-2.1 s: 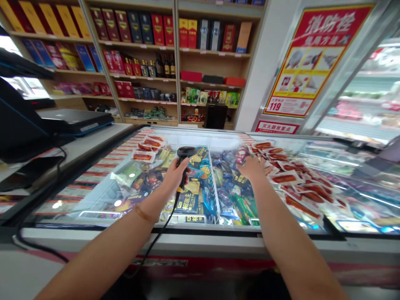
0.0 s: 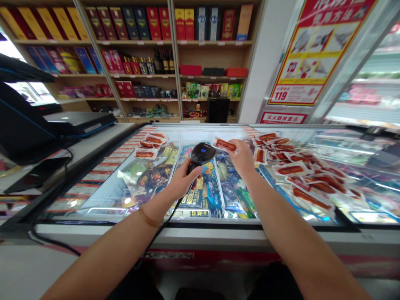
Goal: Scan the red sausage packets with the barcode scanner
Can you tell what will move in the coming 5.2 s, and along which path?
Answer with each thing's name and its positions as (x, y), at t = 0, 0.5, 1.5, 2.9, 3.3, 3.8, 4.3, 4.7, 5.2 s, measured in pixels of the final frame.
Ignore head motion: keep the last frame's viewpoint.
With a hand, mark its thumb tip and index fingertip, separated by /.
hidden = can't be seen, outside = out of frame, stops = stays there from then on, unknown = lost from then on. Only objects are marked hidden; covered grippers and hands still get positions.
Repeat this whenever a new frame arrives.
black corded barcode scanner: (199, 159) (182, 157) (117, 154) (193, 158) (198, 157) (199, 158) (193, 156) (114, 144) (82, 157)
red sausage packet: (226, 145) (219, 151) hidden hidden hidden hidden hidden hidden hidden
red sausage packet: (260, 156) (260, 156) (260, 156) (236, 159) (228, 143) (226, 142) (222, 144) (170, 136) (139, 141)
left hand: (204, 168)/(198, 168) (186, 155)/(182, 162) (120, 149)/(122, 159) (199, 159)/(193, 165) (202, 163)/(197, 165) (203, 165)/(199, 166) (199, 159)/(194, 163) (120, 138)/(121, 149) (87, 151)/(91, 162)
right hand: (230, 150)/(227, 143) (223, 155)/(220, 147) (176, 149)/(177, 144) (239, 164)/(241, 159) (229, 147)/(230, 141) (226, 147)/(227, 140) (225, 151)/(224, 143) (182, 142)/(180, 134) (150, 148)/(152, 141)

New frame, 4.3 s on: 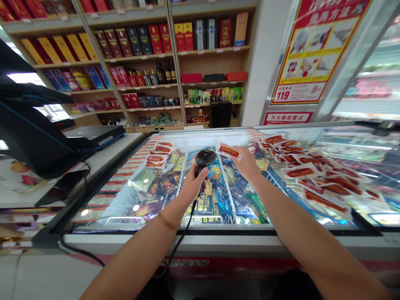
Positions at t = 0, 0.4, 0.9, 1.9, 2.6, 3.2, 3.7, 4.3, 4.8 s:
black corded barcode scanner: (203, 164) (131, 157) (103, 170) (204, 160) stops
red sausage packet: (229, 151) (184, 146) (158, 152) (171, 158) stops
red sausage packet: hidden hidden hidden (252, 149) (228, 156) (228, 153) (227, 154) (230, 155) (231, 147)
left hand: (209, 167)/(203, 171) (136, 152)/(136, 161) (107, 165)/(111, 174) (210, 162)/(205, 166) stops
right hand: (232, 157)/(231, 149) (190, 150)/(188, 143) (160, 157)/(161, 150) (248, 153)/(256, 151) (228, 155)/(225, 157) (236, 154)/(230, 148) (230, 154)/(226, 152) (232, 157)/(231, 153) (233, 150)/(232, 143)

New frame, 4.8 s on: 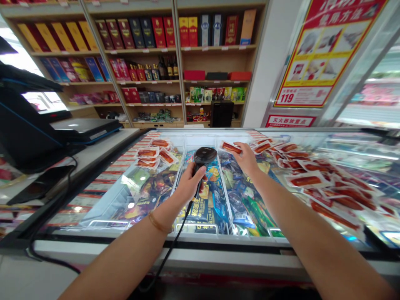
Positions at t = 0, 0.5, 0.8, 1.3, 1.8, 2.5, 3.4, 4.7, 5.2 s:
black corded barcode scanner: (202, 163) (205, 162) (202, 161) (143, 152) (119, 157) (200, 164) (199, 163) (206, 163) (179, 154)
red sausage packet: (231, 148) (231, 148) (231, 148) (186, 141) (162, 144) hidden hidden hidden hidden
red sausage packet: (262, 148) (262, 148) (262, 148) (262, 148) (262, 148) (260, 147) (235, 157) (228, 151) (215, 148)
left hand: (207, 167)/(202, 170) (209, 169)/(204, 170) (208, 167)/(202, 169) (148, 145)/(148, 155) (123, 149)/(124, 160) (205, 160)/(200, 168) (206, 163)/(200, 168) (210, 168)/(206, 169) (182, 147)/(182, 158)
right hand: (233, 151)/(233, 144) (231, 151)/(232, 146) (234, 153)/(232, 146) (188, 144)/(187, 138) (169, 144)/(166, 140) (247, 155)/(248, 155) (238, 159)/(236, 156) (230, 155)/(229, 147) (215, 150)/(215, 144)

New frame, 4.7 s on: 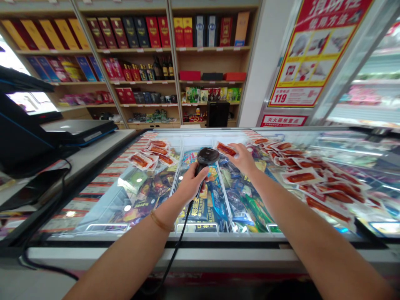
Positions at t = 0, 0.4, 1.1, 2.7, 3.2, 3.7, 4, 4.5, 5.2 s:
black corded barcode scanner: (205, 163) (178, 154) (97, 161) (204, 160) (201, 160) (204, 162) (205, 162) (205, 162) (118, 144)
red sausage packet: (226, 150) (211, 147) (147, 146) hidden hidden hidden hidden hidden hidden
red sausage packet: hidden hidden hidden hidden (226, 145) (224, 148) (224, 148) (225, 148) (174, 137)
left hand: (210, 167)/(205, 168) (181, 147)/(181, 158) (103, 152)/(104, 162) (211, 161)/(206, 166) (208, 159)/(203, 163) (211, 162)/(206, 166) (211, 163)/(206, 166) (212, 163)/(206, 168) (126, 144)/(126, 150)
right hand: (228, 154)/(227, 146) (213, 150)/(213, 143) (154, 152)/(154, 145) unknown

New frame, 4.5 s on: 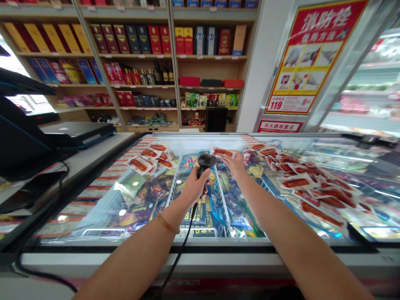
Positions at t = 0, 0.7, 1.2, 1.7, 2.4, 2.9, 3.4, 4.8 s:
black corded barcode scanner: (204, 167) (120, 148) (115, 156) (204, 160) (201, 167) (196, 164) (204, 167) (100, 167)
red sausage packet: (223, 153) (173, 141) hidden hidden hidden hidden hidden hidden
red sausage packet: hidden hidden hidden (268, 157) (271, 164) (217, 156) (219, 153) (160, 141)
left hand: (212, 168)/(206, 172) (129, 149)/(127, 154) (122, 150)/(121, 160) (209, 155)/(204, 164) (208, 166)/(202, 171) (203, 162)/(197, 168) (210, 168)/(203, 173) (105, 159)/(107, 170)
right hand: (223, 154)/(228, 152) (173, 142)/(177, 139) (168, 145)/(169, 143) (263, 166)/(259, 163) (271, 170)/(271, 165) (219, 160)/(219, 152) (222, 157)/(224, 152) (162, 142)/(167, 142)

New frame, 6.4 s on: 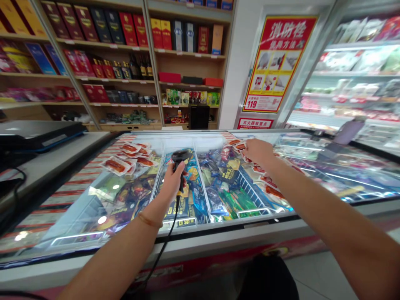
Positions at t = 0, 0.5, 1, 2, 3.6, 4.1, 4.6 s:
black corded barcode scanner: (179, 164) (180, 164) (186, 165) (188, 165) (165, 158) (184, 164) (183, 165)
red sausage packet: (244, 149) (202, 165) (202, 161) (207, 150) hidden hidden hidden
bunch of red sausage packets: (276, 184) (276, 184) (276, 184) (276, 184) (276, 184) (268, 172) (262, 163)
left hand: (186, 161)/(181, 168) (187, 162)/(181, 168) (192, 165)/(186, 170) (194, 167)/(188, 170) (171, 150)/(167, 160) (189, 160)/(186, 168) (189, 161)/(184, 169)
right hand: (242, 152)/(245, 152) (199, 160)/(203, 158) (207, 164)/(206, 158) (211, 155)/(211, 148) (217, 155)/(216, 150) unknown

